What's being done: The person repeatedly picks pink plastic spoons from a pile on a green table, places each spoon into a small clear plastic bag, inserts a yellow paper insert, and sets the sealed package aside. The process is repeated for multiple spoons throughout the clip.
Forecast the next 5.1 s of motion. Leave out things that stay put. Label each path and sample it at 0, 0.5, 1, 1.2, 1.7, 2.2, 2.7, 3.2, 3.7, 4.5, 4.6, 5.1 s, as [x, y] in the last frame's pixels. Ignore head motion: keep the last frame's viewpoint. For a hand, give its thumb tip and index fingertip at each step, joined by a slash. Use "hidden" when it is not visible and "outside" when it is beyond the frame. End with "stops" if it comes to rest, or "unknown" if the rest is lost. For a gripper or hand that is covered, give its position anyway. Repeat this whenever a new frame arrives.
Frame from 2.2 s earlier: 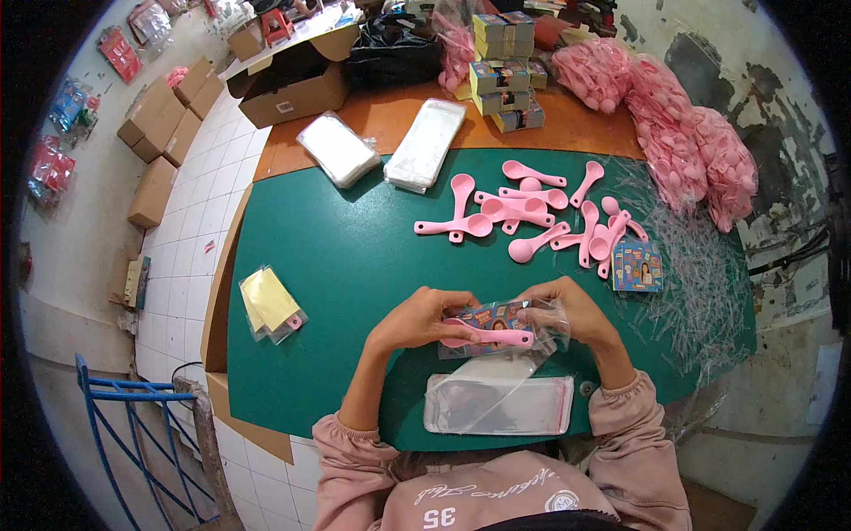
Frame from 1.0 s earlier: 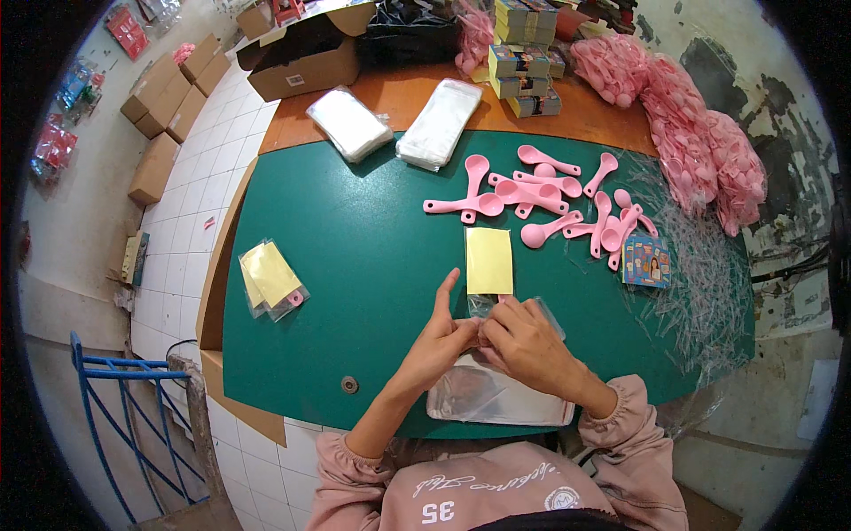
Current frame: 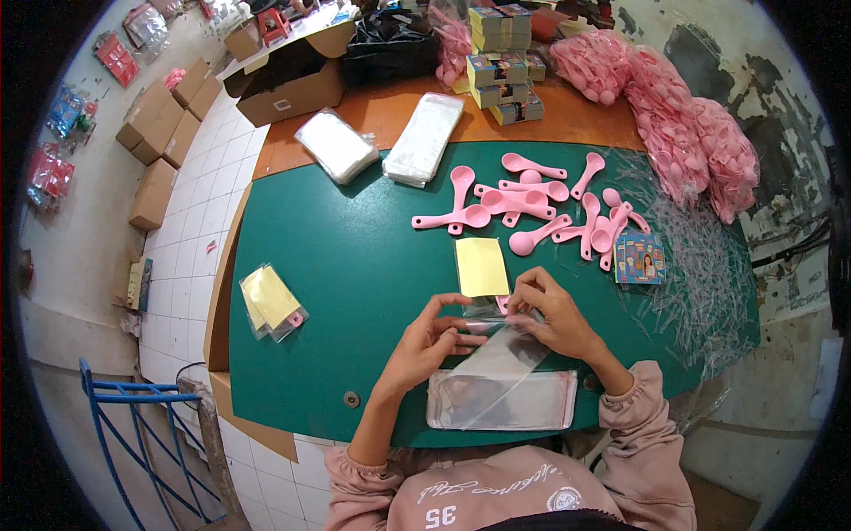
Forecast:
clear packet with yellow-backed card and pink spoon: [483, 273] [478, 281] [472, 283] [359, 272] [267, 262] stops
pink plastic spoon: [540, 234] [540, 234] [540, 234] [529, 239] [522, 244] [584, 196] [546, 279] [530, 300] [521, 299] [474, 345] stops
printed card with yellow back: [640, 260] [640, 260] [640, 260] [640, 260] [640, 260] [640, 260] [640, 260] [640, 260] [640, 260] [651, 259] [646, 259] [571, 283]
clear plastic bag: [492, 372] [492, 372] [492, 372] [492, 372] [507, 356] [498, 358] [481, 343] [480, 347] [490, 341] [492, 329] stops
left hand: [464, 331]/[474, 315] [469, 328]/[463, 324] [456, 326]/[453, 305] [358, 312]/[346, 284] [504, 340]/[500, 314] [515, 340]/[518, 306] [505, 311]/[503, 305] [506, 318]/[505, 300] [498, 309]/[507, 318] [495, 292]/[510, 297] [498, 296]/[512, 299] [503, 308]/[511, 316]
right hand: [511, 325]/[512, 307] [507, 308]/[512, 305] [512, 299]/[507, 280] [535, 256]/[523, 237] [535, 243]/[529, 227] [581, 208]/[575, 193] [563, 291]/[554, 270] [554, 293]/[547, 285] [546, 283]/[541, 263] [669, 255]/[678, 248] [668, 256]/[672, 250] [593, 279]/[589, 273]

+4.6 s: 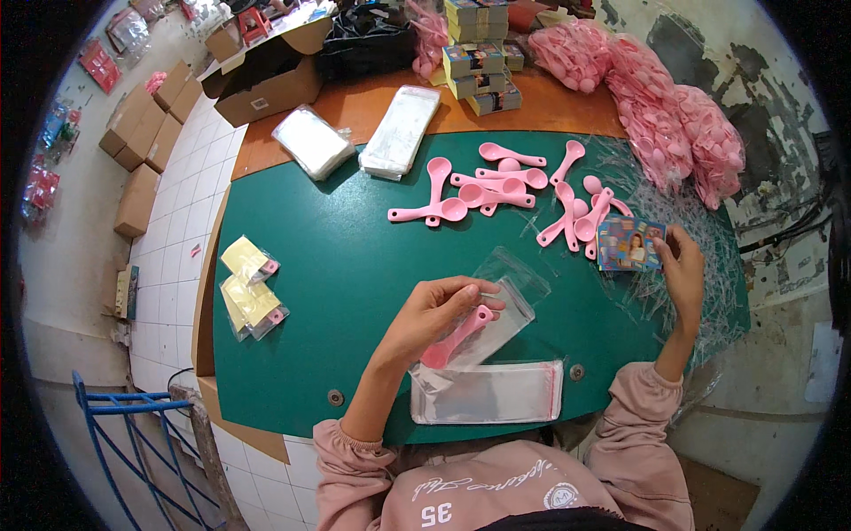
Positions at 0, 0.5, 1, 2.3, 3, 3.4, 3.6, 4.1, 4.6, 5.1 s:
pink plastic spoon: [456, 337] [457, 343] [462, 352] hidden hidden hidden hidden [475, 318] [480, 318] [482, 314]
printed card with yellow back: [632, 246] [553, 271] [519, 330] [463, 278] [461, 280] [458, 288] [460, 288] [458, 276] [459, 279] [455, 273]
clear plastic bag: [472, 320] [479, 323] [492, 338] [465, 289] [461, 293] [458, 299] [461, 299] [459, 292] [463, 291] [458, 281]
left hand: [480, 286]/[494, 289] [485, 298]/[495, 307] [495, 316]/[501, 316] [452, 338]/[446, 301] [445, 336]/[446, 299] [445, 341]/[447, 306] [451, 343]/[450, 306] [443, 343]/[460, 316] [438, 344]/[455, 327] [450, 339]/[443, 333]
right hand: [654, 242]/[659, 236] [577, 267]/[572, 260] [531, 316]/[530, 297] [474, 367]/[475, 346] [477, 366]/[479, 347] [469, 365]/[467, 351] [468, 366]/[463, 351] [639, 256]/[638, 250] [491, 338]/[489, 312] [484, 317]/[491, 315]

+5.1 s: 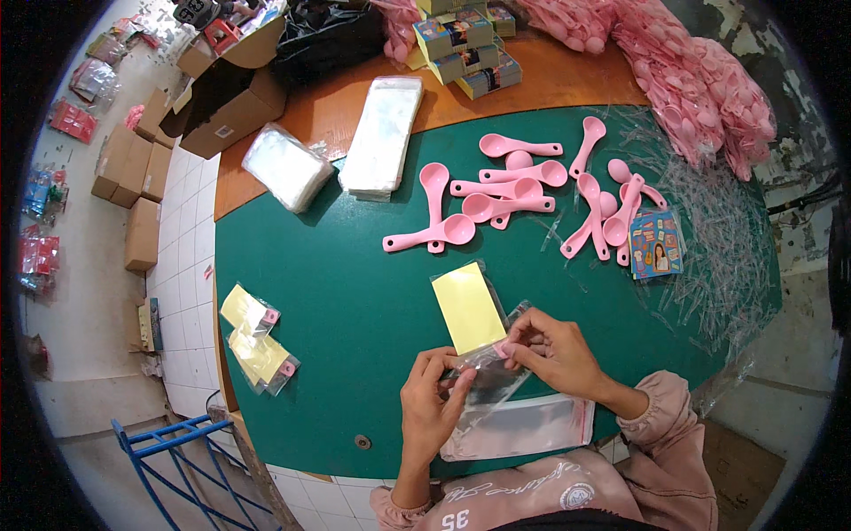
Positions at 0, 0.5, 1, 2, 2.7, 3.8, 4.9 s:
pink plastic spoon: [503, 349] [504, 352] [316, 334] [282, 324] stops
pink plastic spoon: [429, 235] [429, 235] [415, 238] [557, 311] [541, 308] [477, 386] [471, 379]
printed card with yellow back: [468, 308] [469, 313] [287, 312] [258, 301] stops
printed card with yellow back: [656, 246] [656, 246] [656, 246] [656, 246] [656, 246] [654, 241] [545, 324]
clear plastic bag: [472, 317] [471, 319] [292, 318] [262, 307] stops
clear plastic bag: [526, 346] [526, 346] [526, 346] [491, 373] [465, 374] [489, 372] [478, 371]
left hand: [471, 373]/[463, 367] [466, 374]/[457, 365] [297, 363]/[279, 342] [497, 341]/[487, 330] [490, 333]/[480, 298] [474, 319]/[508, 325] [482, 323]/[504, 328]
right hand: [505, 349]/[513, 342] [505, 348]/[508, 332] [428, 248]/[418, 233] [561, 284]/[559, 267] [579, 278]/[568, 269] [672, 247]/[683, 240] [581, 315]/[578, 294]

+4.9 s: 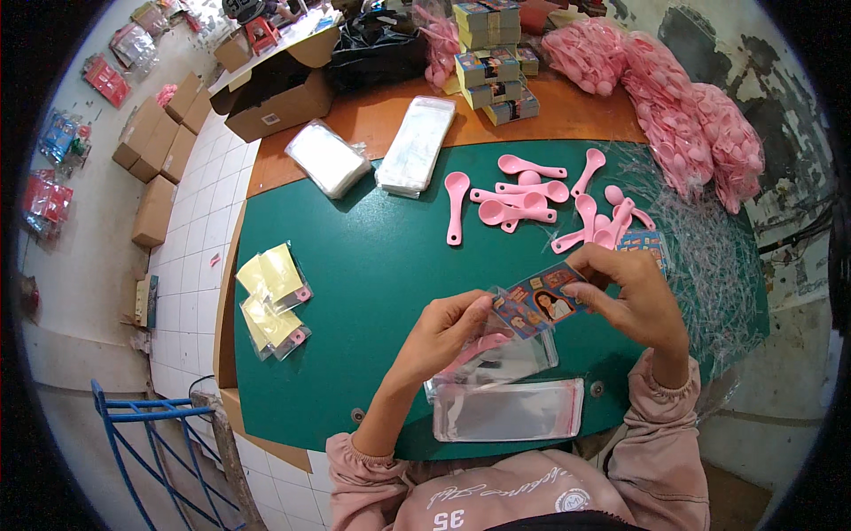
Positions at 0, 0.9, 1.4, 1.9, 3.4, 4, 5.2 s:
pink plastic spoon: [472, 350] [496, 319] [476, 302] [475, 306] [473, 323] [471, 323] [468, 330]
printed card with yellow back: [540, 300] [488, 305] [448, 270] [449, 275] [438, 292] [436, 294] [433, 303]
clear plastic bag: [481, 335] [494, 311] [453, 282] [454, 286] [443, 299] [440, 299] [436, 308]
left hand: [486, 301]/[504, 313] [451, 327]/[446, 284] [442, 333]/[423, 297] [445, 343]/[425, 304] [447, 342]/[443, 335] [444, 335]/[437, 337] [424, 322]/[398, 297]
right hand: [571, 292]/[568, 275] [521, 299]/[526, 291] [475, 359]/[467, 339] [466, 362]/[469, 347] [481, 323]/[483, 322] [475, 317]/[480, 311] [469, 327]/[459, 298]

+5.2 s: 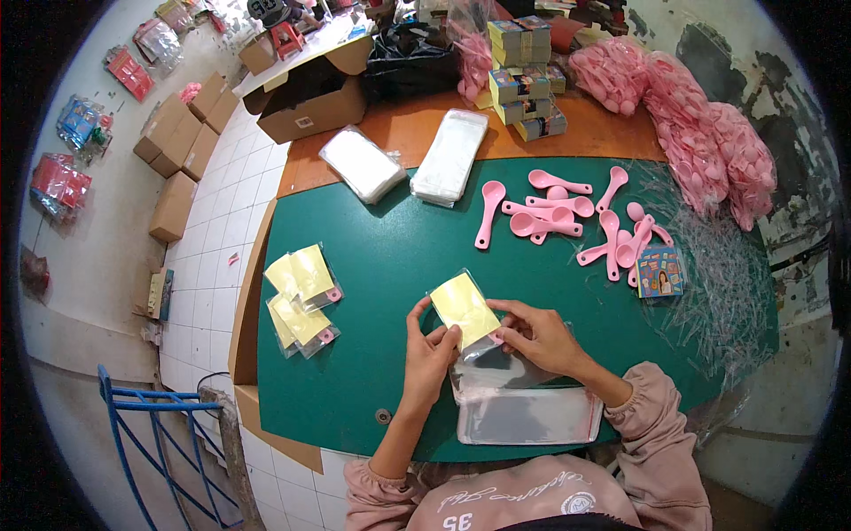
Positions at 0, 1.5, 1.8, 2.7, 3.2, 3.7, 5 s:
pink plastic spoon: [496, 337] [329, 293] stops
pink plastic spoon: [545, 226] [560, 276] [564, 277] [482, 355] [489, 352] [490, 346] [496, 339]
printed card with yellow back: [464, 309] [295, 283] stops
printed card with yellow back: [660, 272] [660, 272] [660, 272] [660, 272] [665, 270] [585, 281] [503, 322]
clear plastic bag: [467, 315] [301, 285] stops
clear plastic bag: [505, 370] [498, 336] [494, 339] [496, 330] [508, 330] [511, 323] [512, 330]
left hand: [454, 328]/[428, 303] [511, 311]/[509, 308] [507, 306]/[504, 298] [499, 301]/[521, 316] [508, 297]/[530, 305] [517, 300]/[534, 307] [469, 345]/[471, 297]
right hand: [498, 333]/[489, 306] [588, 258]/[597, 244] [592, 262]/[602, 247] [604, 291]/[586, 276] [687, 259]/[694, 252] [614, 263]/[610, 254] [533, 325]/[550, 319]

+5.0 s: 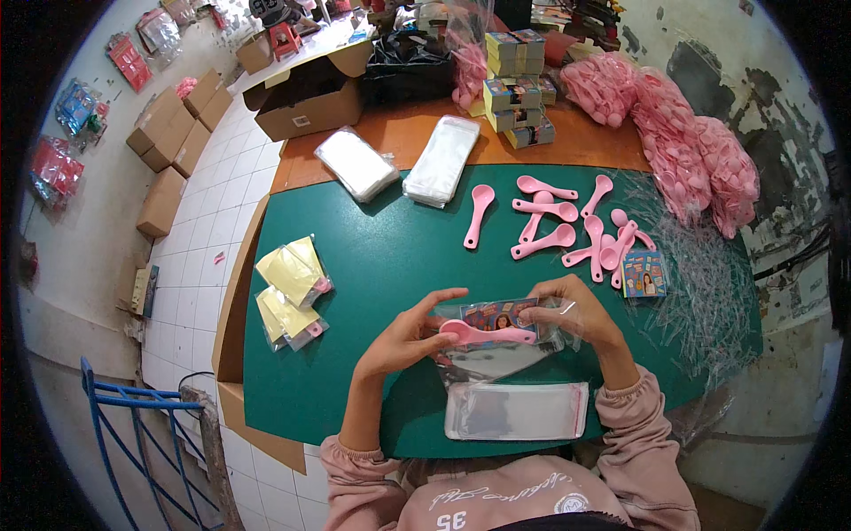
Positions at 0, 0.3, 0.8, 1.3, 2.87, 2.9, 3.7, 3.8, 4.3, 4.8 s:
pink plastic spoon: [485, 335] [503, 281] [478, 310] hidden [479, 321] [481, 316] [490, 319] [493, 318] [494, 319] [378, 296]
printed card with yellow back: [492, 319] [510, 277] [460, 275] [462, 282] [457, 290] [460, 284] [461, 288] [462, 287] [465, 286] [340, 276]
clear plastic bag: [501, 325] [521, 288] [463, 288] [464, 292] [460, 304] [463, 299] [464, 297] [466, 296] [468, 295] [347, 282]
left hand: [458, 339]/[461, 294] [457, 312]/[435, 275] [459, 342]/[436, 298] [452, 326]/[431, 291] [449, 336]/[463, 307] [449, 334]/[463, 304] [462, 334]/[452, 330] [460, 331]/[448, 326] [460, 335]/[449, 299] [351, 322]/[327, 288]
right hand: [521, 321]/[538, 316] [516, 297]/[531, 289] [473, 358]/[475, 341] [469, 361]/[470, 343] [521, 336]/[515, 302] [508, 340]/[500, 310] [495, 311]/[502, 308] [495, 311]/[501, 308] [495, 313]/[490, 287] [497, 316]/[488, 305]

